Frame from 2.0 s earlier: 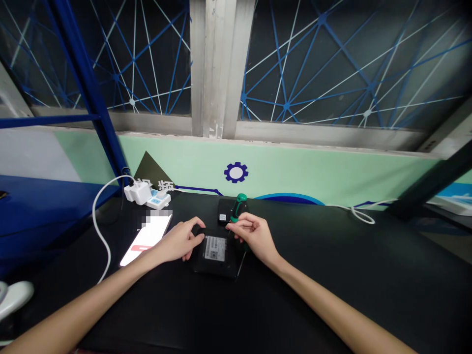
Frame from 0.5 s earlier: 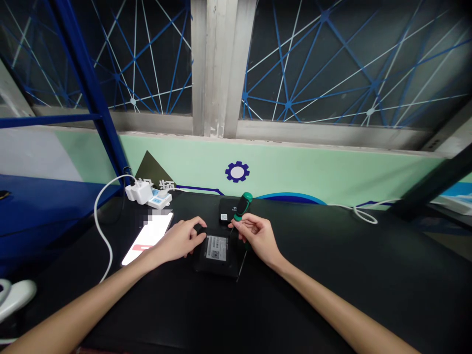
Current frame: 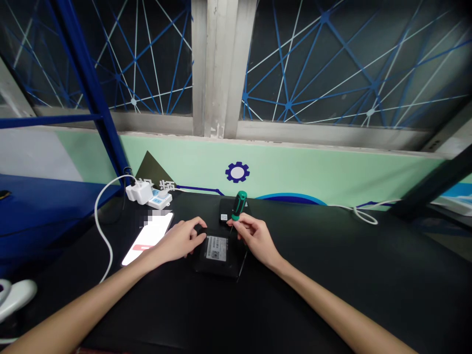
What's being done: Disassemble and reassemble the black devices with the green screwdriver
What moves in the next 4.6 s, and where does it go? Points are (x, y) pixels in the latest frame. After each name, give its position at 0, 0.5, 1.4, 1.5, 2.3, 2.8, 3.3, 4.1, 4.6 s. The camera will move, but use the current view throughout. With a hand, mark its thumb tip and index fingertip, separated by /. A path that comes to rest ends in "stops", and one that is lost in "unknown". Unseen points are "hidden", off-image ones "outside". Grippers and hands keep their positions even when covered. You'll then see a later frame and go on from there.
right hand: (231, 221)/(228, 226) (228, 225)/(236, 229) (229, 225)/(241, 231) (229, 225)/(239, 231) (234, 221)/(245, 233) (231, 224)/(229, 228) (227, 225)/(231, 231) (226, 229)/(237, 232) (227, 227)/(230, 231)

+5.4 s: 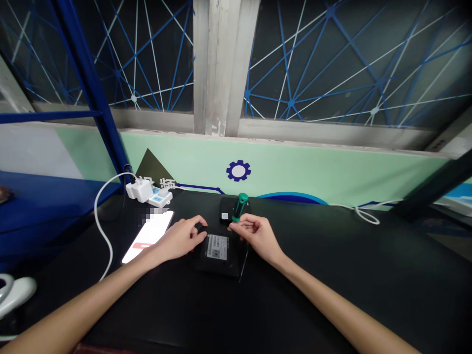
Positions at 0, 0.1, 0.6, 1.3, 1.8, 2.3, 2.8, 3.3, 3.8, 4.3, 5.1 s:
green and black screwdriver: (237, 214) (237, 214) (240, 214) (241, 212) (249, 209) (255, 220) (246, 229) (247, 230) (258, 219) (257, 221) (260, 227)
black device with large barcode label: (220, 252) (220, 252) (220, 252) (219, 252) (219, 252) (219, 252) (219, 251) (219, 251) (213, 262) (216, 258) (215, 256)
left hand: (208, 232)/(208, 230) (208, 232)/(208, 230) (208, 233)/(208, 230) (208, 232)/(208, 230) (208, 233)/(208, 230) (208, 232)/(208, 229) (207, 233)/(213, 222) (208, 232)/(213, 228) (207, 239)/(192, 239) (200, 244)/(185, 252) (203, 234)/(187, 257)
right hand: (229, 225)/(237, 229) (230, 224)/(236, 230) (232, 222)/(230, 229) (233, 221)/(233, 227) (240, 217)/(238, 222) (239, 218)/(238, 223) (234, 223)/(235, 227) (235, 224)/(234, 227) (253, 209)/(249, 218) (254, 206)/(252, 219) (251, 209)/(253, 228)

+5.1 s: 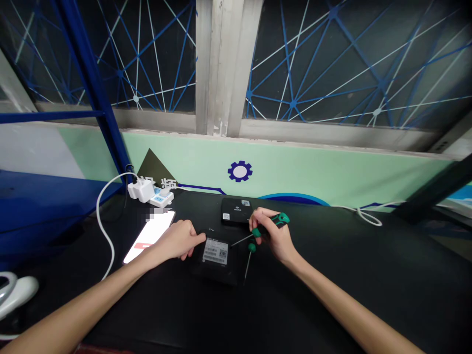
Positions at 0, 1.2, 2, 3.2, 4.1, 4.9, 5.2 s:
green and black screwdriver: (263, 228) (237, 219) stops
right hand: (253, 210)/(256, 229) (230, 235)/(237, 235) (229, 240)/(238, 237) (228, 239)/(233, 234) (230, 236)/(233, 236) stops

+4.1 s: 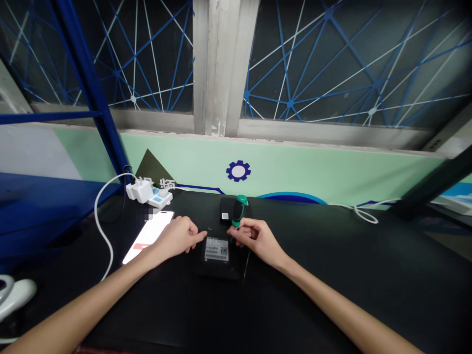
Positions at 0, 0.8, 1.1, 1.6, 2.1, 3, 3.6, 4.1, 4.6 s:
left hand: (207, 232)/(191, 250) (209, 231)/(192, 250) (207, 231)/(191, 249) (205, 229)/(190, 241) (207, 231)/(204, 231) stops

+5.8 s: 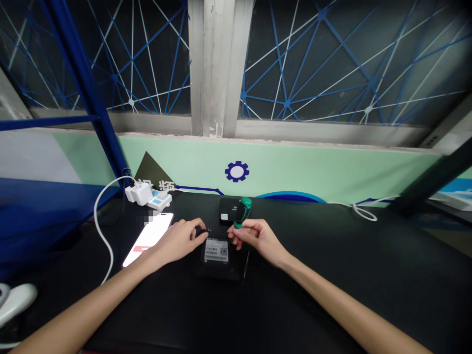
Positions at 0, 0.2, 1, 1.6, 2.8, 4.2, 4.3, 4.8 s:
right hand: (233, 232)/(230, 235) (235, 229)/(232, 233) (233, 229)/(230, 233) (231, 232)/(233, 236) (233, 230)/(233, 234) (230, 235)/(233, 236) (230, 235)/(232, 236) (227, 240)/(232, 238)

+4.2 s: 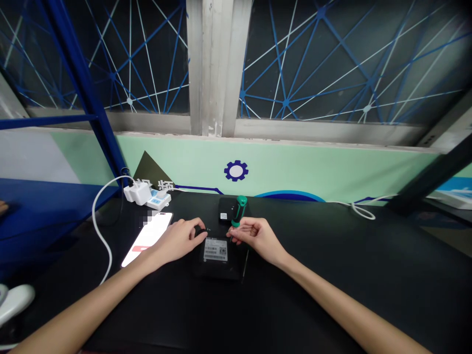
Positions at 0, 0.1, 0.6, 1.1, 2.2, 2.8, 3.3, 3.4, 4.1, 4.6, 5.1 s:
green and black screwdriver: (237, 217) (237, 218) (242, 218) (239, 218) (239, 215) (247, 212) (256, 222) (257, 226) (260, 222) (245, 228) (243, 231)
left hand: (207, 233)/(204, 233) (207, 233)/(204, 233) (207, 233)/(204, 233) (207, 233)/(204, 233) (206, 233)/(204, 233) (207, 233)/(205, 233) (207, 233)/(204, 234) (207, 233)/(204, 233) (207, 233)/(205, 233) (208, 233)/(211, 224) (210, 235)/(211, 232)
right hand: (229, 235)/(232, 235) (229, 234)/(232, 235) (226, 239)/(231, 237) (227, 239)/(234, 237) (232, 231)/(227, 230) (235, 224)/(234, 226) (237, 222)/(232, 223) (239, 220)/(233, 226) (254, 212)/(245, 223) (238, 221)/(236, 226) (235, 225)/(233, 229)

